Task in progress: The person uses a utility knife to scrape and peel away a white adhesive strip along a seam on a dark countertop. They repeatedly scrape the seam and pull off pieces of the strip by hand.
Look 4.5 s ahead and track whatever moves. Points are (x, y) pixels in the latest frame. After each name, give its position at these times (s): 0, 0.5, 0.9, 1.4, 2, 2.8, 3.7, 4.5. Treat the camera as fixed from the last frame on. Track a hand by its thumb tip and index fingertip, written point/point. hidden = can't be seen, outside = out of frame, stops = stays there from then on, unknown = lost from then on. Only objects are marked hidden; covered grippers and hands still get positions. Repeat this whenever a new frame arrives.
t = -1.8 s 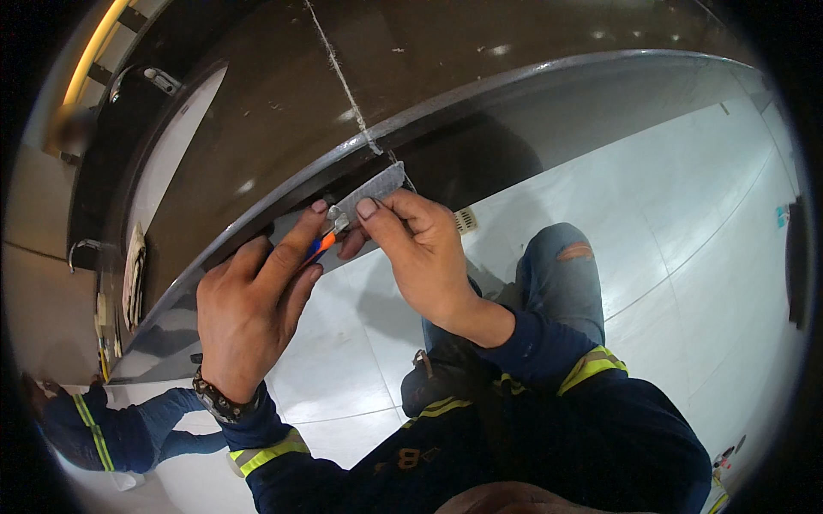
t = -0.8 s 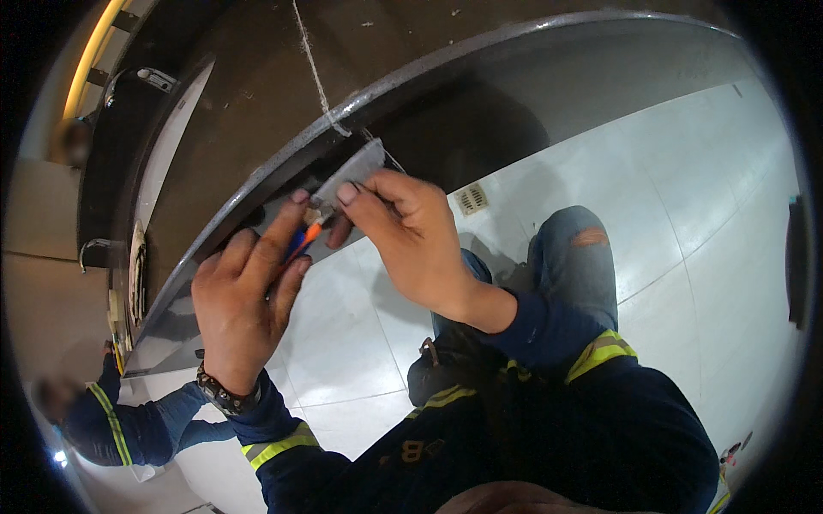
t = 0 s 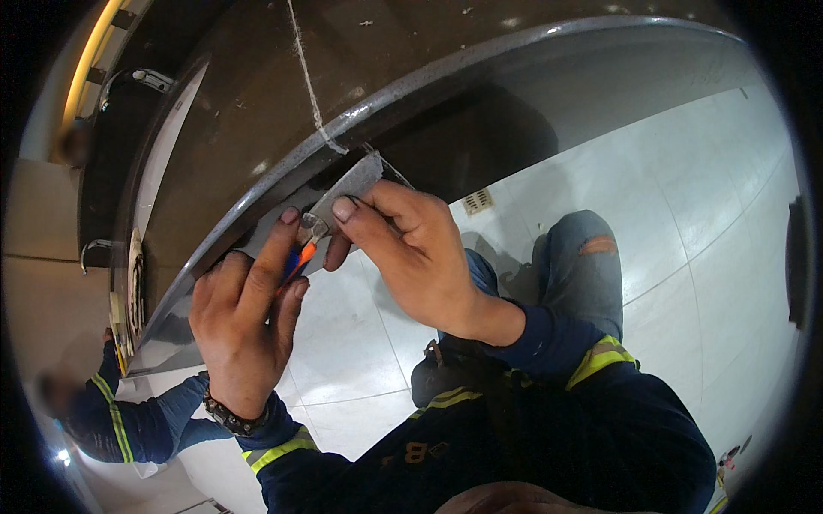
orange and blue utility knife: (306, 244) (299, 242) (295, 242) (283, 237) (289, 237) (415, 253) (427, 257) (422, 272)
left hand: (301, 285)/(288, 219) (299, 283)/(281, 214) (290, 282)/(273, 214) (285, 271)/(263, 208) (289, 271)/(267, 211) (407, 291)/(333, 165) (350, 240)/(342, 154) (331, 252)/(372, 189)
right hand: (341, 210)/(323, 225) (332, 206)/(314, 220) (330, 207)/(312, 221) (317, 208)/(298, 209) (318, 210)/(304, 212) (455, 230)/(436, 231) (459, 228)/(446, 239) (453, 242)/(441, 256)

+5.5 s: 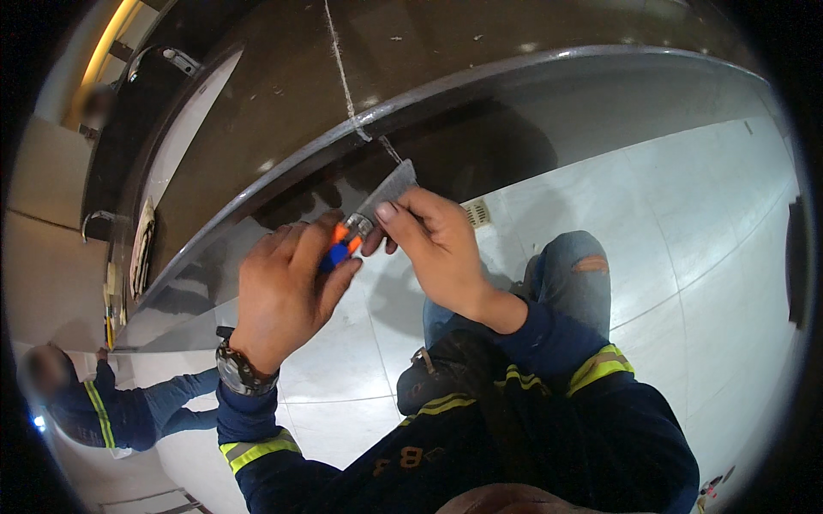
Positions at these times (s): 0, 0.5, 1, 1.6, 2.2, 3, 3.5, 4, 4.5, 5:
orange and blue utility knife: (350, 235) (489, 253) (392, 242) (336, 234) (332, 231) (339, 240) (344, 241) (343, 239) (356, 242) (351, 245)
left hand: (355, 269)/(336, 216) (346, 245)/(415, 185) (387, 303)/(371, 230) (342, 271)/(309, 238) (338, 268)/(306, 237) (342, 253)/(334, 266) (346, 253)/(336, 267) (340, 251)/(341, 262) (356, 256)/(356, 262) (358, 259)/(350, 265)
right hand: (382, 211)/(372, 226) (524, 222)/(505, 232) (424, 222)/(412, 235) (373, 197)/(355, 215) (371, 191)/(356, 217) (369, 194)/(363, 219) (369, 195)/(361, 217) (365, 194)/(357, 208) (373, 189)/(371, 213) (373, 200)/(364, 211)

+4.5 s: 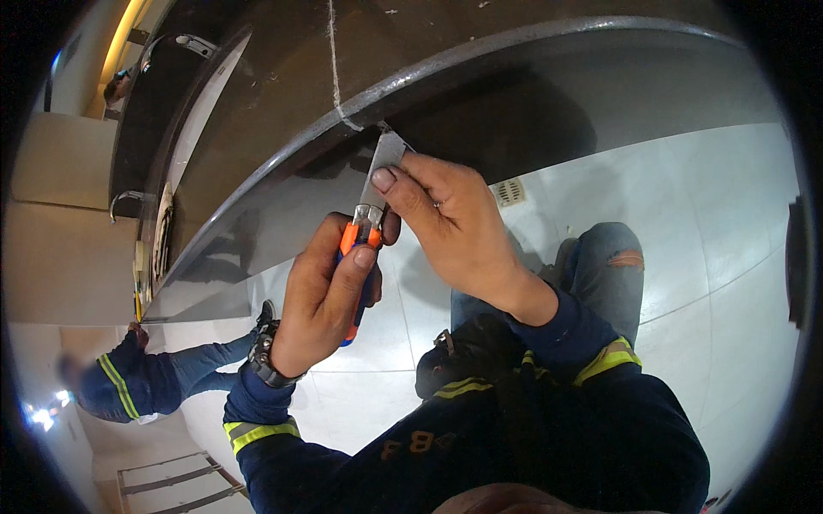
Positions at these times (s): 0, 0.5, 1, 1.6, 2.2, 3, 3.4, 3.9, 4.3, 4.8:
orange and blue utility knife: (364, 231) (359, 234) (335, 223) (335, 216) (348, 234) (488, 326) (491, 300) (545, 238) (502, 236) (424, 232)
left hand: (363, 246)/(367, 250) (366, 249)/(361, 252) (338, 238)/(337, 243) (336, 230)/(329, 239) (352, 261)/(348, 251) (364, 192)/(379, 144) (373, 182)/(393, 138) (407, 232)/(449, 200) (485, 305)/(477, 253) (391, 261)/(390, 249)
right hand: (378, 178)/(380, 201) (379, 189)/(373, 198) (352, 174)/(351, 192) (369, 171)/(361, 197) (366, 185)/(368, 204) (490, 294)/(487, 307) (500, 279)/(492, 286) (558, 217)/(543, 218) (519, 222)/(511, 208) (458, 218)/(451, 222)

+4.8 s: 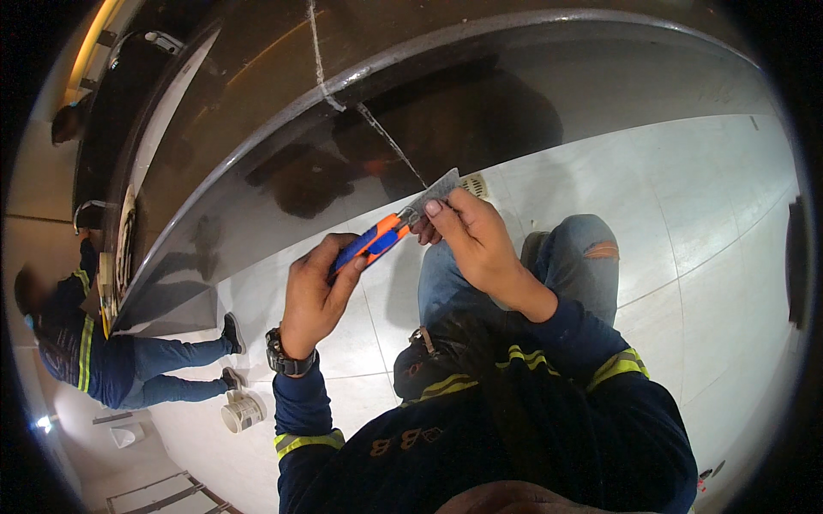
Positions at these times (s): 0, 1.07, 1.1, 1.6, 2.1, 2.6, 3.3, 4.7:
orange and blue utility knife: (392, 227) (333, 223) (333, 225) (295, 205) (297, 209) (288, 197) (273, 197) (267, 201)
left hand: (360, 259)/(358, 247) (299, 259)/(293, 261) (297, 259)/(291, 261) (258, 249)/(260, 250) (253, 251)/(257, 252) (245, 246)/(249, 246) (227, 248)/(233, 245) (217, 249)/(227, 241)
right hand: (428, 212)/(420, 217) (377, 194)/(363, 219) (376, 195)/(362, 218) (344, 172)/(332, 197) (343, 174)/(329, 195) (340, 162)/(325, 186) (328, 167)/(310, 183) (322, 167)/(304, 178)

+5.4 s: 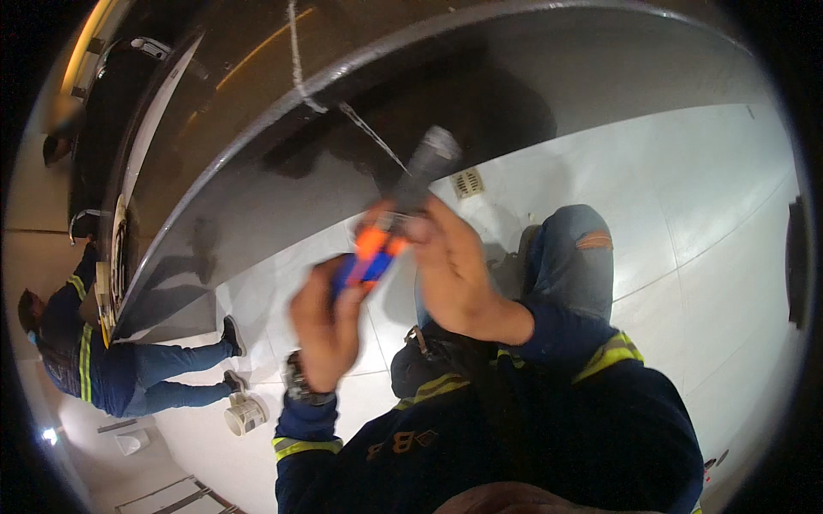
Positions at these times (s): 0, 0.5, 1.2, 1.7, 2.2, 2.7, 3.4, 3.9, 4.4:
orange and blue utility knife: (383, 233) (504, 218) (504, 219) (513, 196) (449, 179) (426, 155) (393, 142) (373, 199) (355, 186)
left hand: (351, 280)/(342, 259) (260, 296)/(209, 233) (300, 150)/(253, 86) (303, 158)/(258, 93) (345, 117)/(254, 72) (320, 141)/(249, 78) (347, 144)/(251, 77) (349, 197)/(328, 191) (318, 159)/(315, 164)
right hand: (408, 222)/(376, 212) (506, 207)/(489, 156) (500, 220)/(483, 162) (514, 219)/(492, 143) (470, 182)/(437, 111) (423, 163)/(398, 86) (403, 156)/(342, 74) (369, 224)/(351, 145) (366, 216)/(335, 142)

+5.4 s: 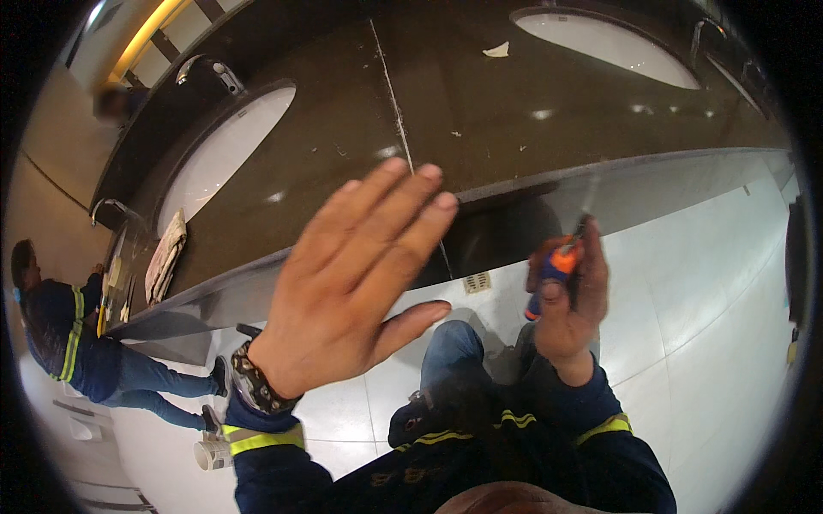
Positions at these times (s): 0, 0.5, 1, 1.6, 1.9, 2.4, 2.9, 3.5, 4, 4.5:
orange and blue utility knife: (563, 257) (603, 249) (733, 164) outside outside (519, 1) (529, 0) outside (480, 0) outside
left hand: (440, 296)/(434, 203) (416, 250)/(411, 177) (337, 61)/(358, 39) (317, 54)/(316, 44) (321, 58)/(324, 49) (302, 45)/(302, 38) (302, 45)/(297, 39) (301, 49)/(298, 47) stops
right hand: (539, 282)/(571, 218) (576, 273)/(607, 219) (730, 189)/(724, 109) (418, 18)/(398, 16) (419, 34)/(396, 37) (425, 42)/(407, 45) (417, 37)/(408, 41) (421, 34)/(405, 31) (408, 33)/(397, 30) (403, 32)/(389, 36)

